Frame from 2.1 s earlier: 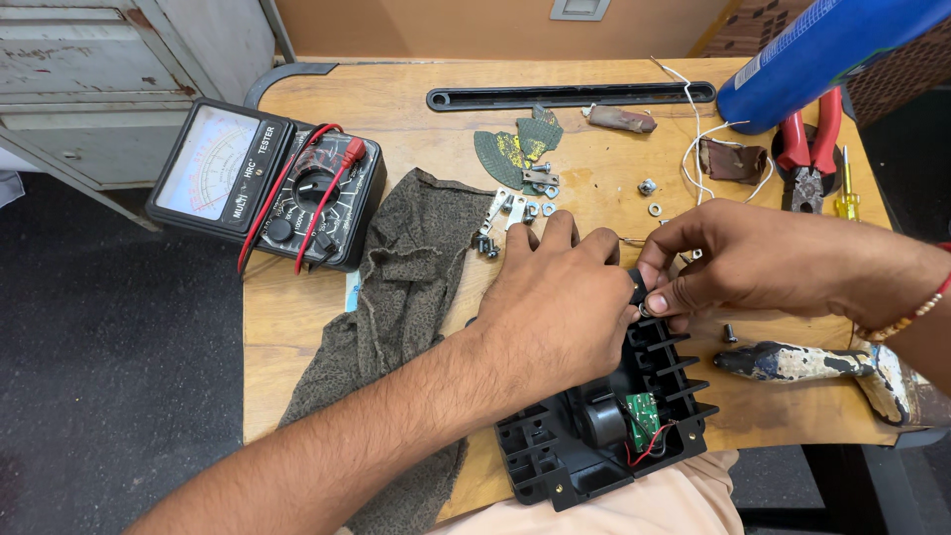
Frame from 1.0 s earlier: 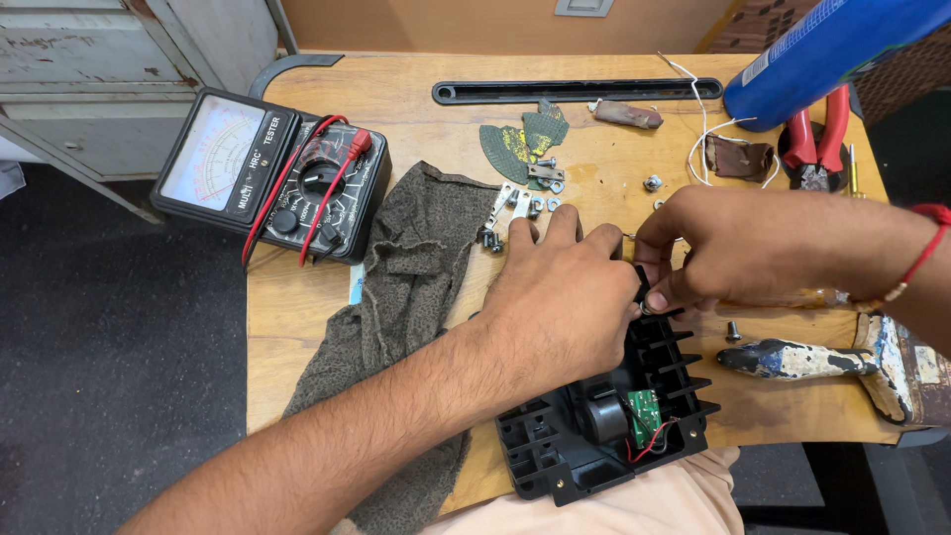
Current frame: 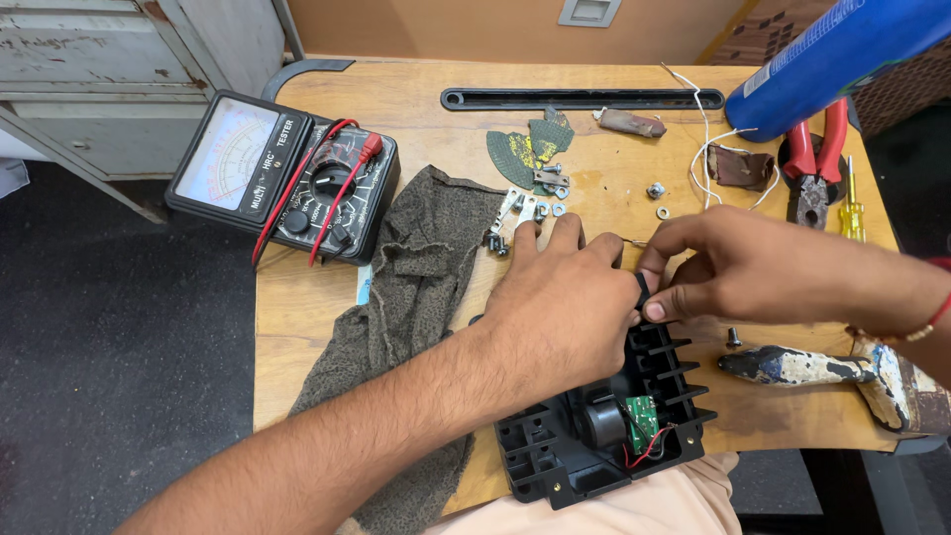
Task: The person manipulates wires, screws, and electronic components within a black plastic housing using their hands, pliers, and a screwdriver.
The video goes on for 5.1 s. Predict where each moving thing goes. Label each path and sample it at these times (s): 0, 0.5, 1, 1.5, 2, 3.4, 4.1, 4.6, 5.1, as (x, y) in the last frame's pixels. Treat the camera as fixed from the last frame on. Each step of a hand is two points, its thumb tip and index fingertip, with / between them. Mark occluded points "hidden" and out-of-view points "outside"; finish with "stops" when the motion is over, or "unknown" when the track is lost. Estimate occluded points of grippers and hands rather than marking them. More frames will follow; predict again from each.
left hand: (616, 329)/(604, 307) (613, 331)/(598, 313) (602, 335)/(598, 308) (609, 337)/(588, 311) (605, 336)/(585, 311) (605, 336)/(592, 301) (612, 334)/(599, 303) (625, 328)/(615, 308) (630, 325)/(609, 308)
right hand: (653, 317)/(661, 302) (658, 309)/(663, 295) (640, 314)/(647, 296) (655, 310)/(655, 303) (652, 304)/(674, 284) (639, 320)/(652, 270) (642, 319)/(643, 295) (637, 317)/(635, 299) (880, 144)/(868, 138)

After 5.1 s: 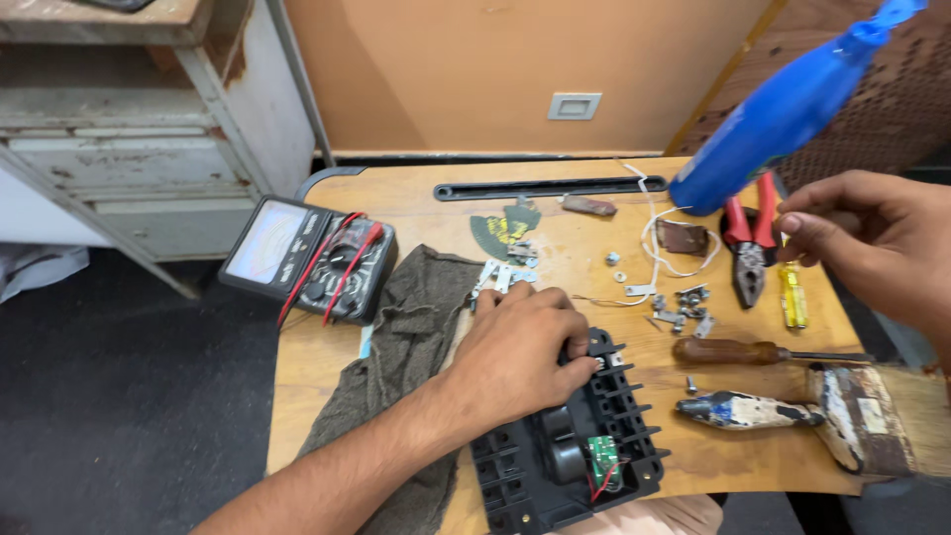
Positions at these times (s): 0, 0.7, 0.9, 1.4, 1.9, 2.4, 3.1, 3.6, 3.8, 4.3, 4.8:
yellow screwdriver: (791, 285) (794, 287) (761, 291) (761, 309) (818, 270) (673, 317) (647, 326) (617, 346) (625, 342) (642, 333) (640, 337)
left hand: (586, 372)/(569, 357) (595, 370)/(596, 325) (592, 366)/(592, 322) (590, 370)/(592, 324) (589, 371)/(592, 325) (588, 371)/(591, 326) (585, 372)/(591, 326) (586, 366)/(590, 323) (584, 367)/(591, 321) (572, 374)/(588, 319) (576, 367)/(588, 314)
right hand: (789, 214)/(782, 209) (773, 249)/(798, 243) (762, 258)/(766, 254) (781, 339)/(732, 313) (809, 284)/(802, 251) (714, 308)/(714, 276) (661, 339)/(641, 286) (626, 345)/(636, 298) (614, 333)/(635, 304) (655, 356)/(636, 309) (642, 340)/(675, 308)

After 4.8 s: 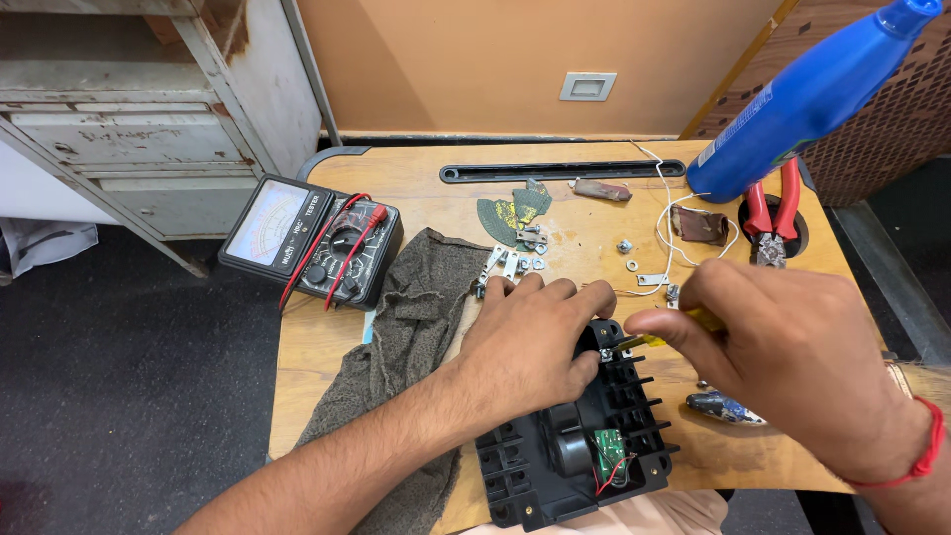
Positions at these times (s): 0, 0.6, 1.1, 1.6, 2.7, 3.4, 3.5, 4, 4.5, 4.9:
yellow screwdriver: (654, 336) (631, 337) (642, 338) (651, 333) (667, 329) (663, 329) (653, 332) (639, 353) (660, 338) (649, 331)
left hand: (585, 365)/(599, 310) (585, 368)/(599, 311) (591, 369)/(600, 315) (589, 366)/(600, 315) (587, 366)/(602, 309) (579, 382)/(611, 330) (578, 383)/(611, 329) (579, 389)/(625, 336) (588, 375)/(663, 341) (586, 372)/(646, 335)
right hand: (656, 338)/(692, 306) (644, 353)/(659, 320) (633, 332)/(661, 299) (683, 344)/(651, 293) (648, 345)/(714, 320) (656, 355)/(691, 312) (665, 351)/(667, 304) (656, 338)/(689, 306) (664, 369)/(678, 319) (667, 360)/(653, 315)

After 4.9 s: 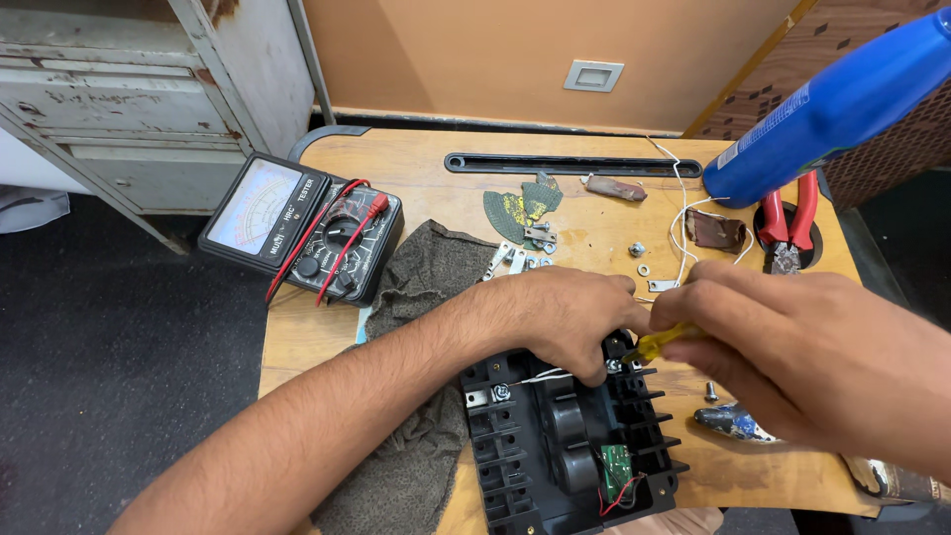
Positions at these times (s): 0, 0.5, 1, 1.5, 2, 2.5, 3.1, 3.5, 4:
yellow screwdriver: (661, 342) (667, 336) (678, 336) (676, 335) (671, 342) (646, 350) (661, 345) (633, 350) hidden
small silver terminal screw: (614, 366) (614, 365) (616, 365) (610, 367) (606, 377) stops
left hand: (588, 378)/(652, 342) (588, 379)/(648, 345) (586, 366)/(624, 315) (574, 372)/(585, 317) (596, 414)/(569, 388) (597, 432)/(559, 384) (589, 427)/(561, 383) (587, 429)/(558, 392) (588, 433)/(560, 395)
right hand: (679, 374)/(667, 325) (667, 358)/(669, 301) (645, 350)/(682, 316) (644, 343)/(686, 315) (640, 358)/(675, 320) (652, 384)/(627, 336) (612, 373)/(678, 332) (638, 391)/(640, 335) (624, 369)/(661, 320)

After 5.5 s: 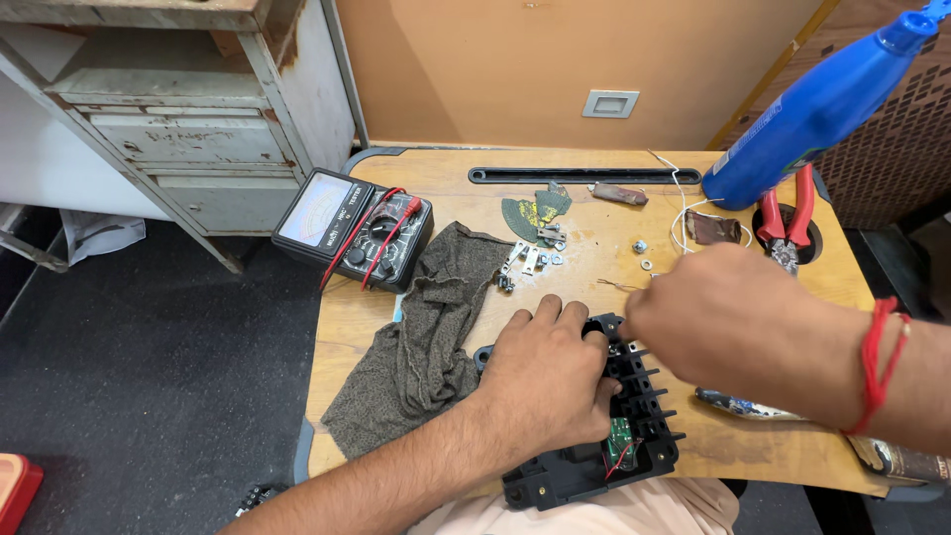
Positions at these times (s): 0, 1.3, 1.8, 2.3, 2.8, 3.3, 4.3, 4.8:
black plastic housing with circuit board: (578, 413) (577, 410) (577, 407) (579, 406) (578, 401) (577, 398) (580, 392) (583, 393)
left hand: (601, 397)/(575, 360) (601, 396)/(575, 360) (602, 393)/(574, 360) (604, 392)/(577, 356) (601, 384)/(579, 344) (604, 386)/(581, 347) (605, 383)/(585, 338) (612, 379)/(586, 335)
right hand: (662, 337)/(674, 331) (684, 352)/(682, 328) (680, 323)/(681, 307) (670, 321)/(641, 307) (681, 330)/(692, 326) (675, 333)/(677, 317) (669, 332)/(685, 326) (823, 226)/(807, 202)

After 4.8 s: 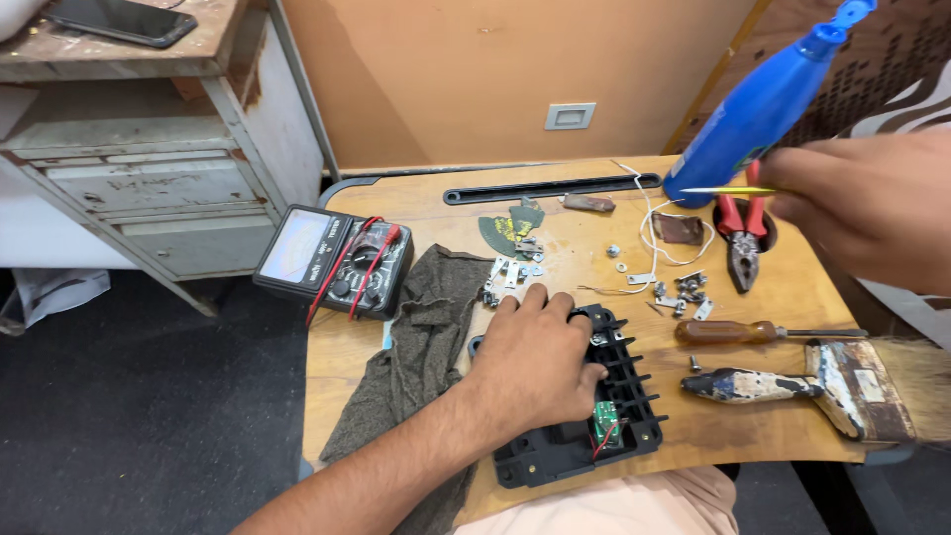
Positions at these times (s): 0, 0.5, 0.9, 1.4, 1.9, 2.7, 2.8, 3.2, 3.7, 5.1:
yellow screwdriver: (736, 190) (760, 308) (766, 310) (777, 312) hidden hidden hidden hidden hidden hidden
large brown-handled screwdriver: (755, 333) (755, 333) (714, 332) (812, 237) (704, 248) (694, 261) (691, 259) (690, 267) (672, 260) (666, 250)
right hand: (766, 227)/(751, 206) (778, 328)/(764, 295) (722, 364)/(716, 322) (838, 220)/(795, 217) (697, 241)/(790, 177) (686, 257)/(783, 200) (682, 254)/(782, 199) (679, 267)/(777, 206) (680, 256)/(731, 189) (643, 236)/(697, 182)

